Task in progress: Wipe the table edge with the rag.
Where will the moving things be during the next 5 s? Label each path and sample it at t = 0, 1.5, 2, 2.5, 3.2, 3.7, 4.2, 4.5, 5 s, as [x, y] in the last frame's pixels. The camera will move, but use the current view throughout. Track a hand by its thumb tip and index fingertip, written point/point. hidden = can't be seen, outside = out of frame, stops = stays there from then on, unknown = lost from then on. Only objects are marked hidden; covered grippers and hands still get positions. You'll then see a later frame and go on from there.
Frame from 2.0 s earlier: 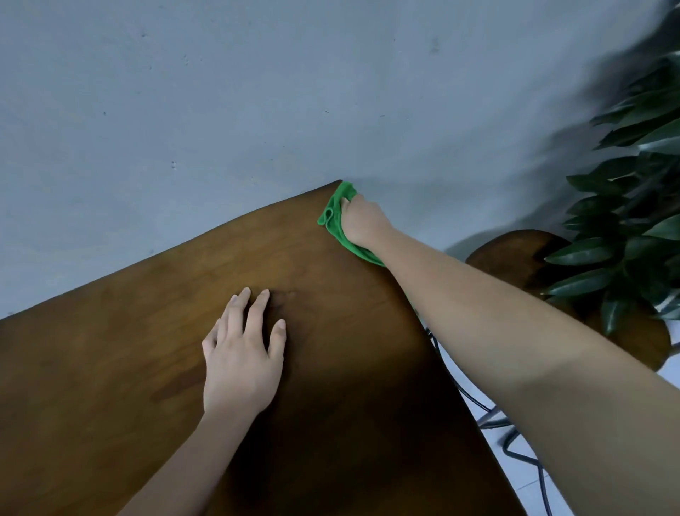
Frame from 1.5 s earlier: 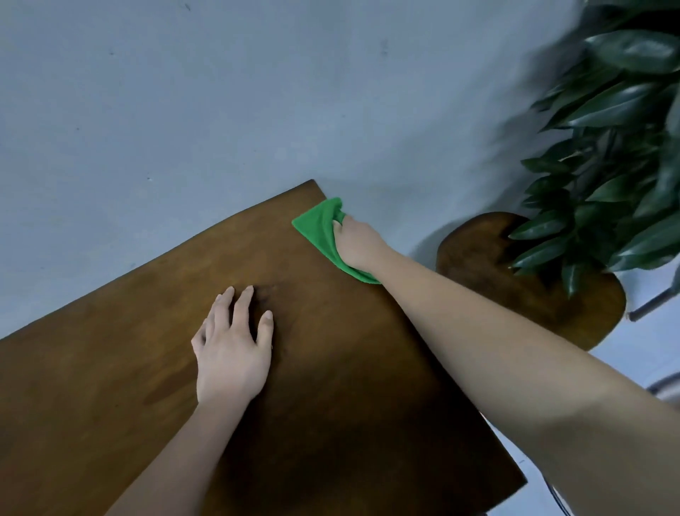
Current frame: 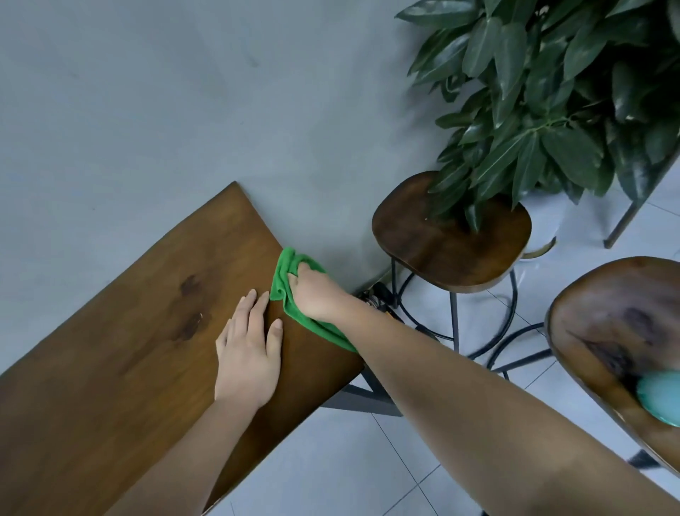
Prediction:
green cleaning rag: [297, 296] [254, 465] [279, 446] [329, 397] outside [280, 441] outside outside outside
left hand: [274, 314]/[264, 292] [194, 448]/[209, 398] [194, 446]/[210, 399] [193, 450]/[211, 398] [184, 462]/[204, 414] [181, 467]/[198, 416] outside/[123, 499] outside outside
right hand: [292, 270]/[301, 272] [224, 469]/[278, 445] [260, 427]/[312, 412] [308, 389]/[360, 383] outside [257, 435]/[294, 420] outside/[191, 515] outside outside

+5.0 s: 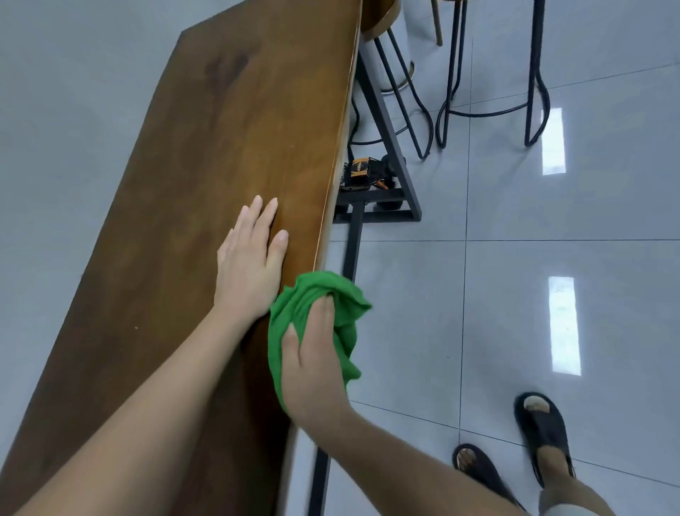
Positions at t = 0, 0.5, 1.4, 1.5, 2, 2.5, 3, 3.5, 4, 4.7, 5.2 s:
green cleaning rag: [314, 328] [340, 153] [317, 297] [328, 249] [333, 200] [305, 374] outside [285, 503] [291, 436] outside [274, 498]
left hand: [279, 227]/[271, 198] [279, 227]/[271, 198] [276, 226]/[272, 197] [276, 225]/[272, 197] [278, 253]/[266, 220] [243, 420]/[238, 371] outside/[216, 461] [213, 515]/[213, 456] outside/[215, 458] [204, 512]/[213, 461] outside
right hand: [290, 321]/[312, 287] [327, 140]/[350, 117] [295, 292]/[323, 260] [306, 245]/[330, 217] [318, 189]/[345, 165] [283, 376]/[295, 350] outside [256, 512]/[275, 462] [268, 448]/[283, 412] outside/[275, 484] outside/[281, 467]

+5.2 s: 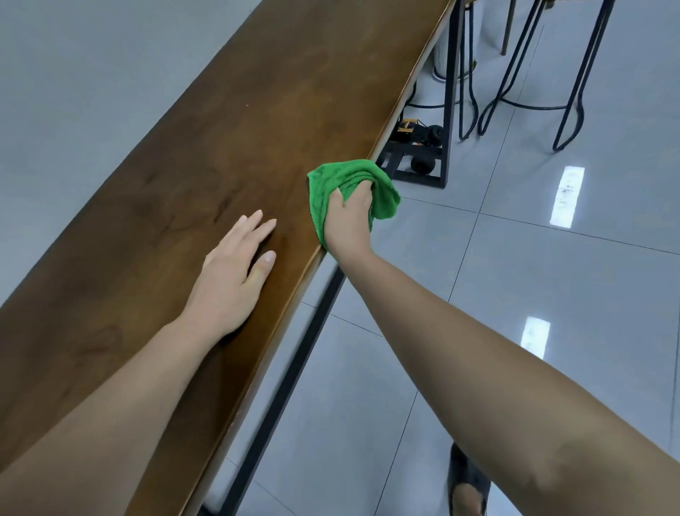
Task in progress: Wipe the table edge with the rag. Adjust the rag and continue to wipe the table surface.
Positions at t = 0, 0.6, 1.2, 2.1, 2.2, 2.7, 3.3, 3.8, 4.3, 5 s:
green cleaning rag: [348, 197] [236, 418] [211, 472] [186, 511] outside [270, 357] [229, 406] outside outside outside
left hand: [271, 248]/[272, 218] [153, 443]/[162, 391] [144, 446]/[156, 400] [142, 447]/[156, 400] [141, 448]/[156, 401] [141, 450]/[156, 400] outside/[71, 479] outside outside outside
right hand: [336, 192]/[354, 188] [212, 426]/[241, 393] [193, 467]/[230, 425] outside/[202, 464] outside/[175, 513] [249, 354]/[272, 327] [156, 428]/[208, 382] outside outside outside

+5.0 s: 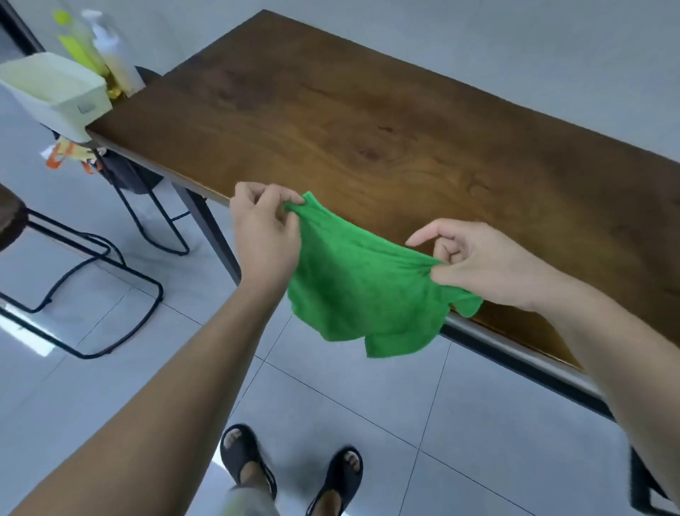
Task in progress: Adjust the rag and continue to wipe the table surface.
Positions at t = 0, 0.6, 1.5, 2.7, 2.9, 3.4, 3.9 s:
green cleaning rag: [367, 282] [380, 271] [240, 198] [206, 183] [168, 162] [143, 152] [130, 141]
left hand: [284, 219]/[301, 204] [389, 265]/[351, 242] [232, 171]/[177, 180] [211, 144]/[160, 138] [169, 125]/[120, 118] [169, 131]/[125, 116] [135, 113]/[123, 104]
right hand: [434, 273]/[410, 249] [434, 263]/[421, 232] [366, 209]/[369, 181] [281, 168]/[280, 149] [231, 138]/[233, 121] [207, 111]/[221, 96] [206, 111]/[223, 98]

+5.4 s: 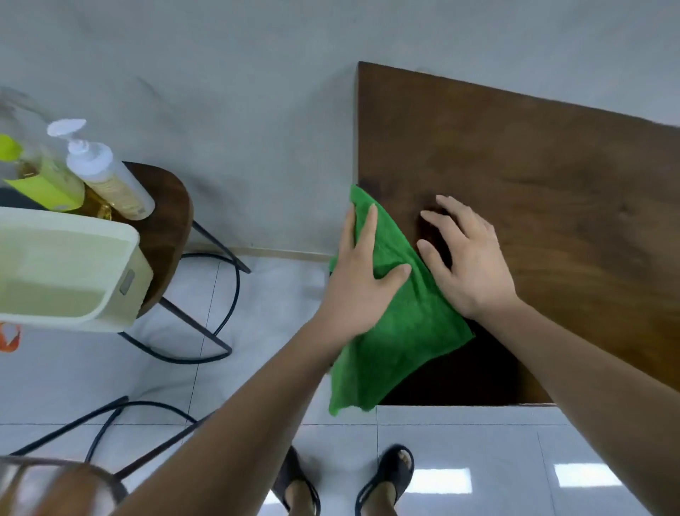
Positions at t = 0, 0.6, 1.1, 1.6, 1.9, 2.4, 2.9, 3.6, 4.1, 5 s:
green cleaning rag: [388, 309] [382, 179] [377, 305] [382, 244] [378, 154] [380, 128] [383, 219] [460, 297] [495, 297] [535, 220]
left hand: [408, 265]/[373, 202] [400, 149]/[367, 109] [393, 285]/[359, 228] [390, 200]/[357, 153] [394, 123]/[358, 85] [395, 102]/[363, 68] [410, 203]/[377, 156] [534, 284]/[501, 235] [524, 232]/[534, 209] [511, 92]/[523, 70]
right hand: [426, 238]/[429, 211] [434, 227]/[444, 195] [434, 220]/[438, 197] [435, 209]/[443, 184] [435, 207]/[442, 184] [436, 205]/[441, 183] [436, 213]/[429, 192] [575, 295]/[591, 306] [650, 293]/[652, 295] outside

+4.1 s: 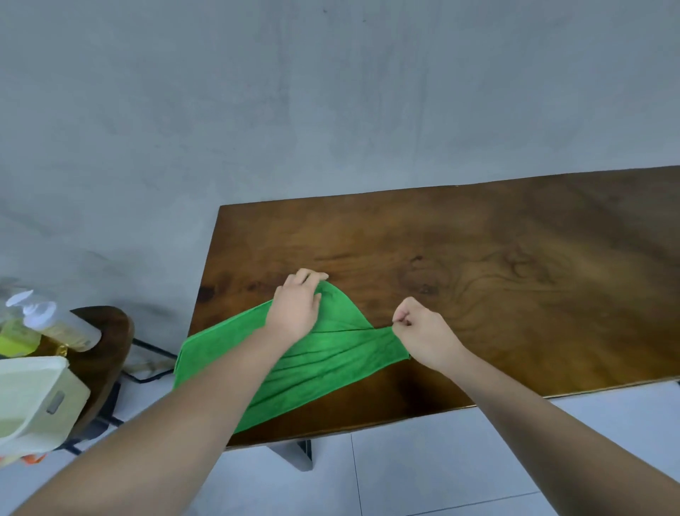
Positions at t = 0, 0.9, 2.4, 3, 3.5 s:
green cleaning rag: [287, 351] [304, 288] [300, 280] [293, 226] [301, 220]
left hand: [314, 296]/[323, 277] [269, 212]/[262, 202] [235, 236]/[229, 242] [223, 190]/[222, 194] [273, 231]/[273, 218]
right hand: [398, 321]/[398, 322] [401, 206]/[392, 207] [378, 246]/[377, 249] [359, 171]/[357, 175] [333, 225]/[328, 214]

